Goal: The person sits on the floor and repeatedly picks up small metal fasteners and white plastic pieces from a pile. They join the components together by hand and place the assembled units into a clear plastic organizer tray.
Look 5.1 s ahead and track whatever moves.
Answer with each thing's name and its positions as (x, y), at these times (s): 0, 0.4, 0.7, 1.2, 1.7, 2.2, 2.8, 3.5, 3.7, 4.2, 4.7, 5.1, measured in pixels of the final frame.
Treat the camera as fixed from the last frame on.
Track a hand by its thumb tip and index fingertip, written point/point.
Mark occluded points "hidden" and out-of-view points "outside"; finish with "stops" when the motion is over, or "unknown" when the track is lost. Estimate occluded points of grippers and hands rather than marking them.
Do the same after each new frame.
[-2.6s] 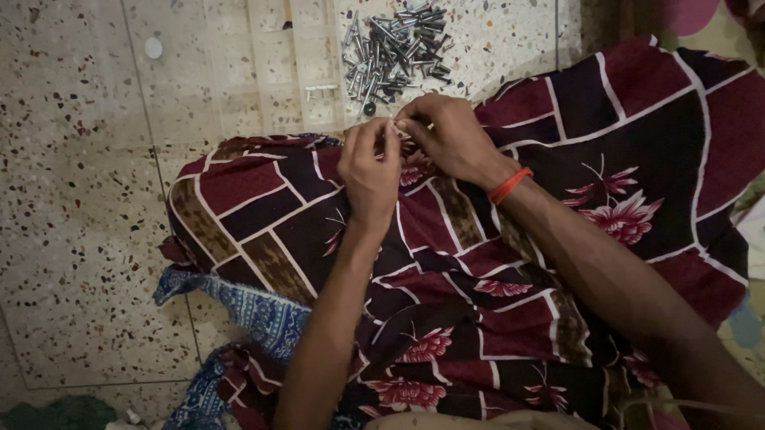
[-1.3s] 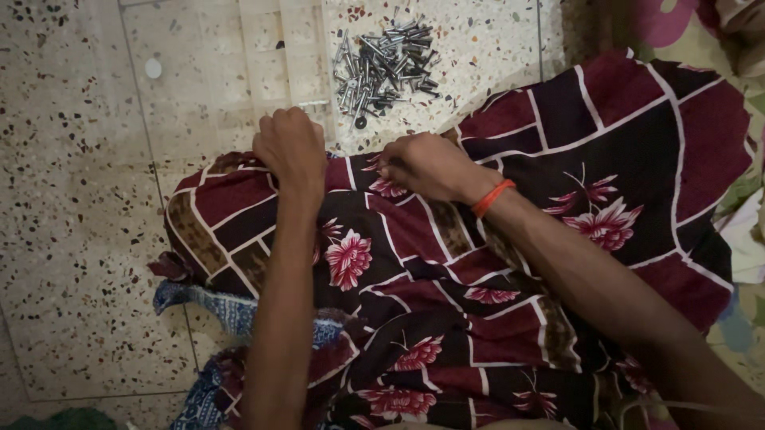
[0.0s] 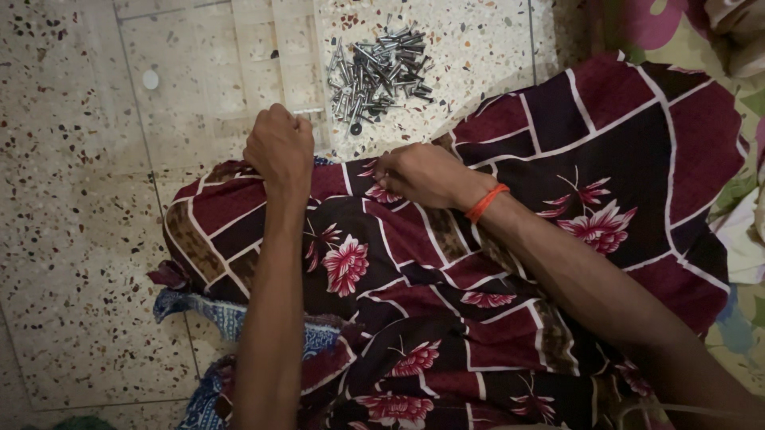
left hand: (297, 121)/(288, 128) (297, 121)/(291, 130) (287, 108)/(285, 131) (298, 127)/(291, 132) (301, 132)/(296, 132) (300, 132)/(296, 132) (300, 129)/(291, 134) (297, 129)/(293, 135) (297, 129)/(293, 135) (288, 112)/(290, 124) (293, 106)/(293, 126) (305, 109)/(298, 128)

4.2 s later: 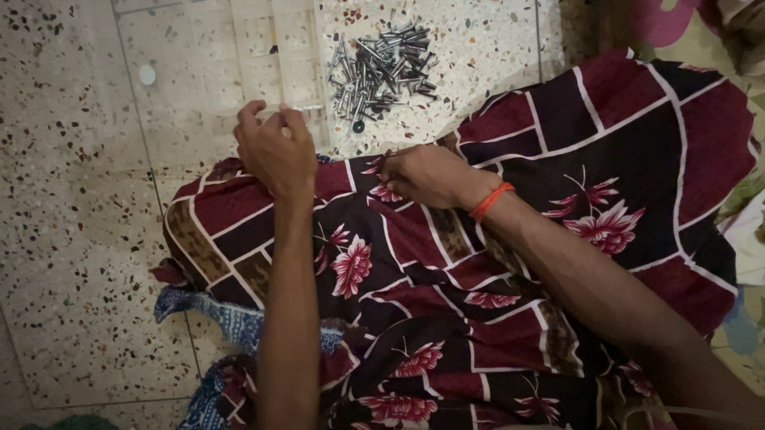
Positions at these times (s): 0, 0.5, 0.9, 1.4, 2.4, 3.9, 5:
left hand: (288, 108)/(289, 121) (293, 103)/(293, 123) (305, 106)/(298, 125) (308, 106)/(302, 121) (336, 135)/(310, 88) (295, 136)/(274, 106) (294, 123)/(276, 108)

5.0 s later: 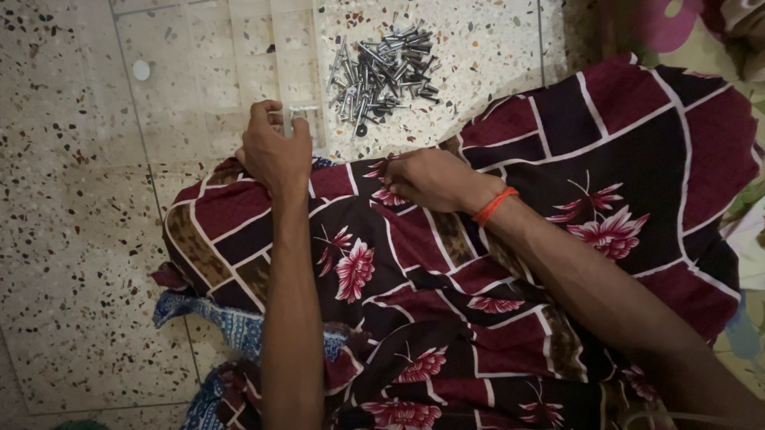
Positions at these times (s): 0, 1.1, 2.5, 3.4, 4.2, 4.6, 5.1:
left hand: (295, 124)/(277, 109) (289, 118)/(287, 110) (295, 119)/(287, 113) (296, 116)/(288, 115) (369, 132)/(365, 118) (395, 145)/(377, 99) (394, 148)/(380, 100)

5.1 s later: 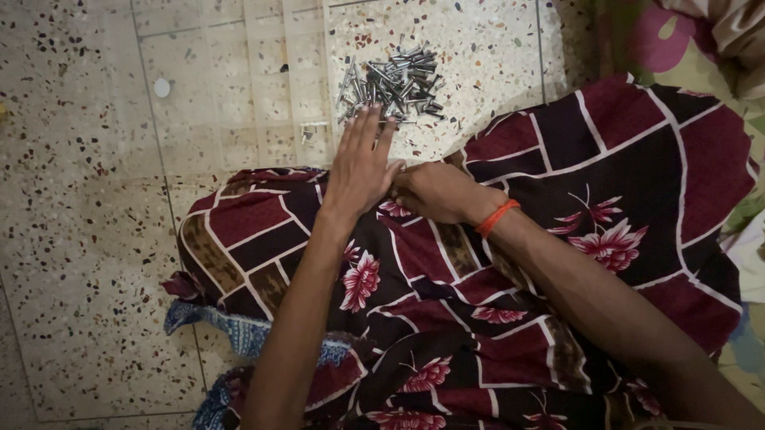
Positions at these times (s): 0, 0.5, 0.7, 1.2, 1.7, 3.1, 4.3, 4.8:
left hand: (402, 162)/(388, 117) (404, 164)/(390, 114) (405, 161)/(379, 108) (406, 148)/(368, 106) (375, 156)/(359, 125) (390, 145)/(352, 109) (372, 137)/(366, 130) (372, 137)/(369, 133)
right hand: (403, 203)/(404, 191) (403, 204)/(400, 193) (403, 203)/(396, 192) (403, 204)/(405, 192) (404, 202)/(401, 196) (400, 173)/(395, 110) (396, 166)/(393, 112) (393, 168)/(384, 123)

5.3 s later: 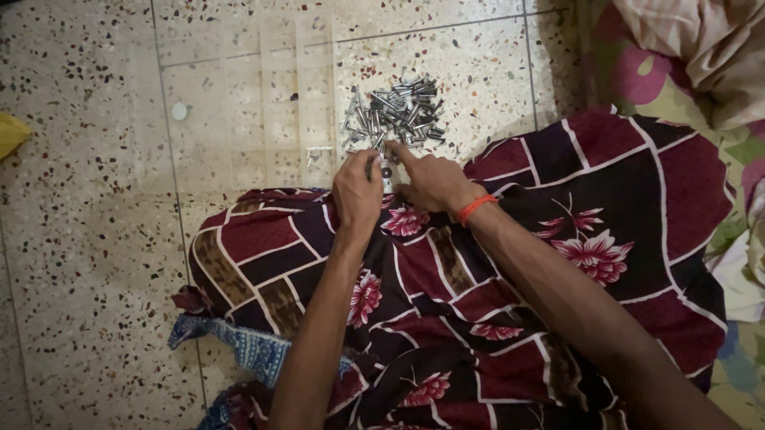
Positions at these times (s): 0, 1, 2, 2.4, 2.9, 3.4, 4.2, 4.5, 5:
small silver bolt: (375, 150) (374, 155) (384, 174) (386, 172) (389, 171) (392, 174) (389, 167) stops
small white plastic piece: hidden (386, 152) (388, 171) (391, 168) (392, 170) (396, 173) (394, 166) stops
left hand: (375, 160)/(375, 154) (379, 152)/(375, 148) (389, 174)/(391, 171) (386, 173)/(388, 166) (386, 172)/(388, 168) (391, 173)/(392, 167) (388, 169)/(389, 165) stops
right hand: (398, 188)/(392, 139) (397, 182)/(400, 161) (393, 178)/(381, 160) (396, 171)/(392, 160) (397, 172)/(393, 161) (403, 173)/(399, 160) (401, 169)/(395, 160) (399, 169)/(399, 162) (399, 168)/(401, 163)

